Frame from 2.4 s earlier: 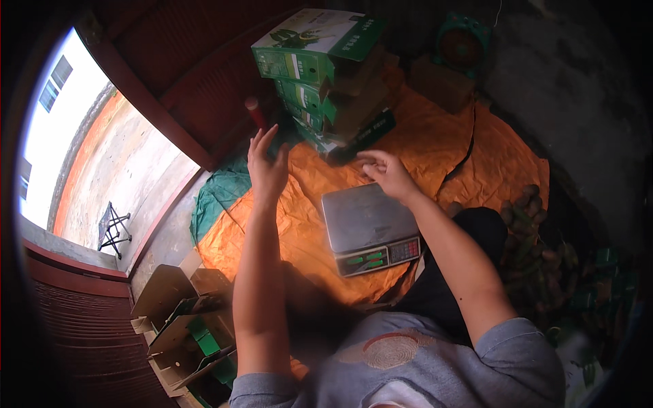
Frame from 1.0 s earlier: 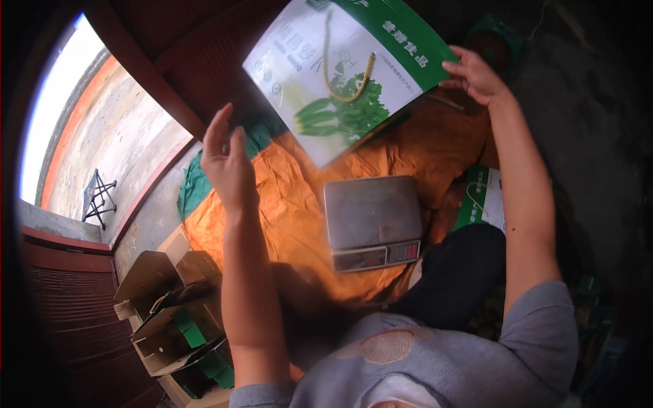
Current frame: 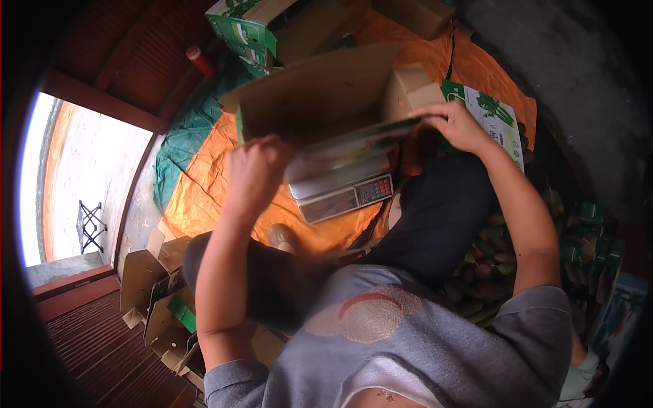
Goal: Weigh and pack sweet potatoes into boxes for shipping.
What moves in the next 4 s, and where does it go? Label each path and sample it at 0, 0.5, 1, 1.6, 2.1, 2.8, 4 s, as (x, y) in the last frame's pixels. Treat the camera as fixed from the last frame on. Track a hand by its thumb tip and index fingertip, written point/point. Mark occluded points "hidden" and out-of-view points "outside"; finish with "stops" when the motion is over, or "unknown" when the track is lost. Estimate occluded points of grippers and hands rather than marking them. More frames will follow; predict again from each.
green and white cardboard box: (326, 117) (349, 124) (352, 119) (340, 141) stops
green and white cardboard box: (488, 124) (496, 138) (495, 130) (492, 121) (494, 19) outside (258, 6)
left hand: (279, 157)/(283, 158) (330, 162)/(330, 146) (351, 150)/(349, 148) (293, 74)/(294, 66) (251, 62)/(255, 57) (236, 57)/(242, 48) (240, 58)/(245, 49)
right hand: (428, 119)/(412, 115) (532, 173)/(536, 170) (457, 157)/(473, 137) (514, 121)/(515, 125) (564, 30)/(561, 33) outside/(307, 2) (482, 115)/(480, 111)

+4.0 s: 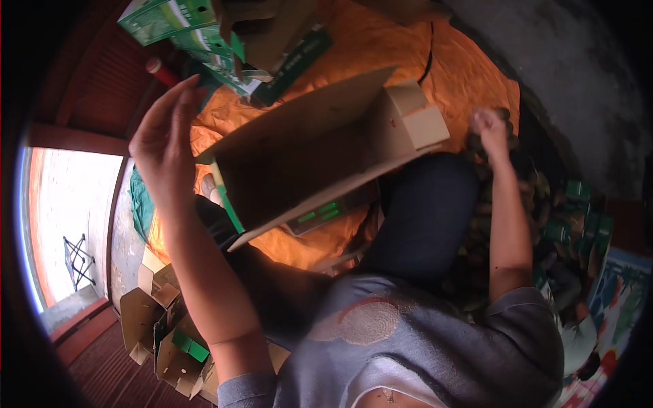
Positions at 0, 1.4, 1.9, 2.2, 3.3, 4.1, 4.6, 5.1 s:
green and white cardboard box: (318, 155) (318, 155) (318, 155) (318, 155) (335, 181) (333, 157) stops
green and white cardboard box: hidden (492, 136) (492, 136) (492, 136) (492, 136) (496, 132) (496, 88) (412, 6)
greenish sweet potato: hidden hidden (488, 236) (531, 144) hidden hidden hidden hidden
left hand: (185, 95)/(191, 79) (151, 129)/(156, 112) (252, 99)/(253, 80) (258, 118)/(252, 105) (256, 133)/(257, 129) (240, 123)/(241, 104) (234, 121)/(232, 105) (229, 117)/(227, 99)
right hand: (476, 112)/(473, 108) (435, 248)/(445, 236) (486, 245)/(495, 230) (537, 177)/(546, 145) (293, 169)/(283, 161) (483, 162)/(490, 151) (547, 88)/(547, 83) (445, 18)/(445, 20)

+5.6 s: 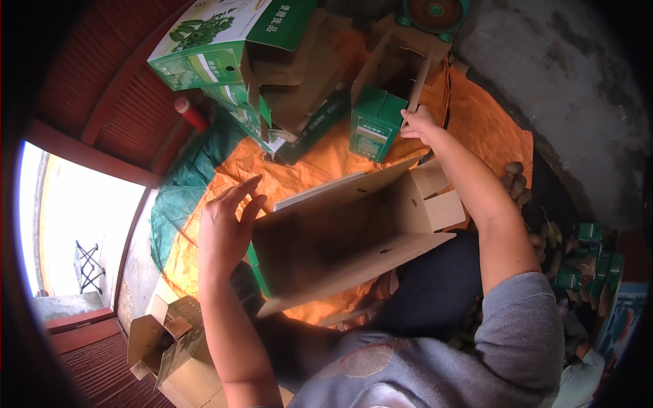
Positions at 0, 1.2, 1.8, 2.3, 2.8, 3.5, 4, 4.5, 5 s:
green and white cardboard box: hidden (588, 358) (588, 358) (588, 358) (518, 215) (535, 201) (491, 115) (431, 123) (431, 123)
left hand: (259, 198)/(256, 178) (267, 199)/(266, 180) (278, 201)/(278, 181) (278, 203)/(280, 184) (277, 209)/(277, 192) (280, 202)/(279, 185) (275, 206)/(275, 188) (281, 202)/(282, 187) (263, 194)/(264, 178)
right hand: (405, 115)/(408, 112) (423, 120)/(434, 110) (465, 237)/(466, 227) (457, 259)/(460, 249) (454, 210)/(456, 197) (550, 191)/(552, 185) (509, 137)/(509, 137) (447, 179)/(448, 170) (424, 221)/(438, 206)

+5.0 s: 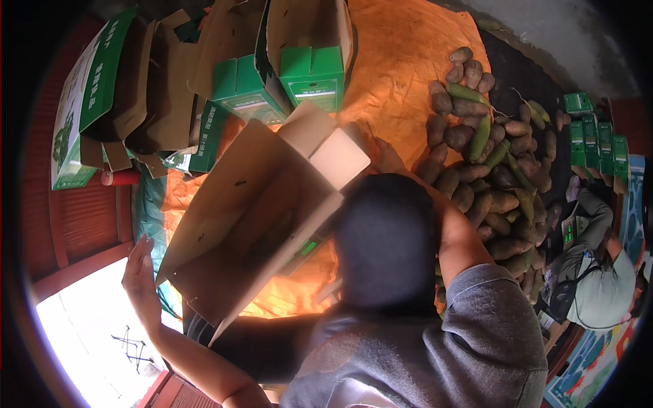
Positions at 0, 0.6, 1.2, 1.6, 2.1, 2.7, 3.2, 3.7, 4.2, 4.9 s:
green and white cardboard box: (260, 219) (260, 219) (260, 219) (254, 243) (270, 241) (265, 238) (258, 229) stops
large brown sweet potato: (357, 138) (349, 137) (428, 88) (227, 242) hidden hidden hidden hidden hidden hidden
left hand: (146, 255)/(144, 236) (138, 244)/(137, 231) (151, 244)/(147, 226) (172, 255)/(169, 242) (176, 266)/(177, 253) (173, 260)/(177, 251) (175, 256)/(172, 240) stops
right hand: (365, 160)/(377, 136) (339, 152)/(365, 141) (418, 97)/(432, 79) (275, 262)/(196, 208) (265, 251)/(241, 230) (260, 317)/(198, 213) (425, 137)/(420, 116) (436, 226)/(443, 203) (441, 231)/(447, 216) (463, 226)/(454, 215)

